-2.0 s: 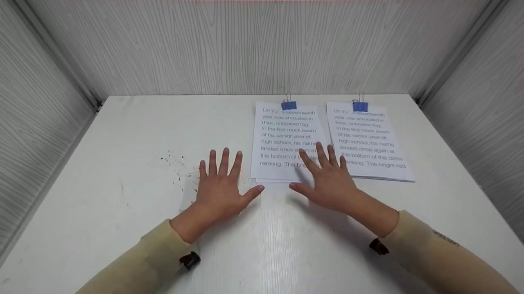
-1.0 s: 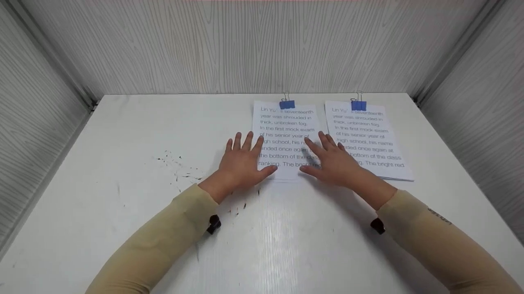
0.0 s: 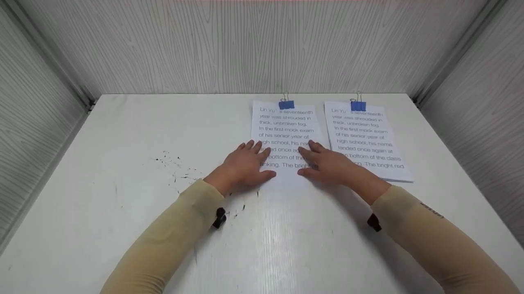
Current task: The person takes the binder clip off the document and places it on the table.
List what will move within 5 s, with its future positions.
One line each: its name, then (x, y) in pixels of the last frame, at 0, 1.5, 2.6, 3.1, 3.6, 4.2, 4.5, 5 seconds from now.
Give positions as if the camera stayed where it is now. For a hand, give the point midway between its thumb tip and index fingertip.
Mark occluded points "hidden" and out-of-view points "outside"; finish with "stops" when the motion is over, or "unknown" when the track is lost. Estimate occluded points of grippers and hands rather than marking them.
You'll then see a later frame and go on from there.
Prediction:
stack of printed paper: (286, 140) (279, 167) (270, 195) stops
blue binder clip: (287, 105) (279, 123) (271, 141) stops
left hand: (269, 156) (259, 185) (251, 217) (250, 220) (243, 181) (239, 137) (243, 141) (243, 146)
right hand: (295, 156) (287, 184) (282, 214) stops

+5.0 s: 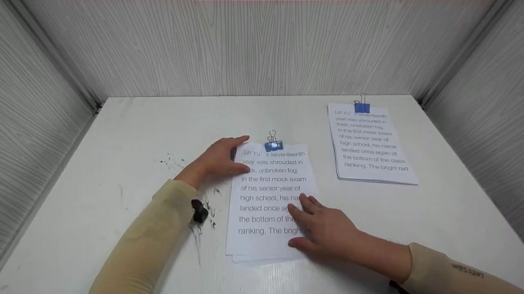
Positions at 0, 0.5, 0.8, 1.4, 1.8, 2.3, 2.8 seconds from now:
right hand: (285, 220) (286, 220) (286, 220) (285, 220) (286, 219) (285, 220) (289, 197)

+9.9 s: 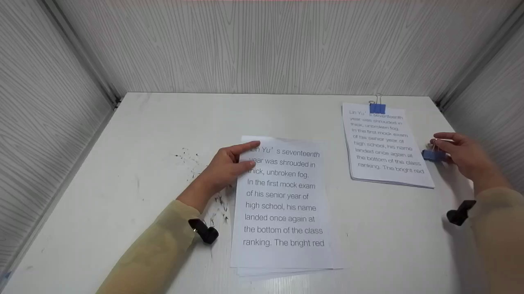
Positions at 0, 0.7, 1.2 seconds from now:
stack of printed paper: (284, 202) (279, 197) (276, 194)
right hand: (426, 135) (426, 121) (408, 108)

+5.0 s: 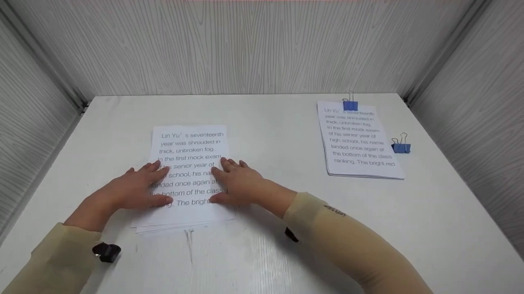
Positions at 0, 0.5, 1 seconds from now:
left hand: (169, 180) (169, 181) (183, 168)

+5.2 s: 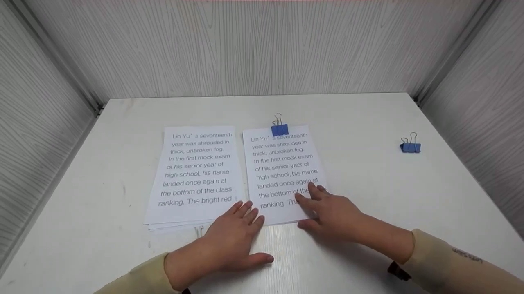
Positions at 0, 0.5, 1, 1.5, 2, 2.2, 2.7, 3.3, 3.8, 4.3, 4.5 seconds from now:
left hand: (264, 231) (262, 231) (260, 158) (254, 129) (257, 132) (258, 132) (257, 128) (256, 128) stops
right hand: (294, 205) (293, 210) (293, 209) (293, 210) (293, 210) (293, 210) (294, 210) (294, 211) (293, 210) (301, 168) (309, 132)

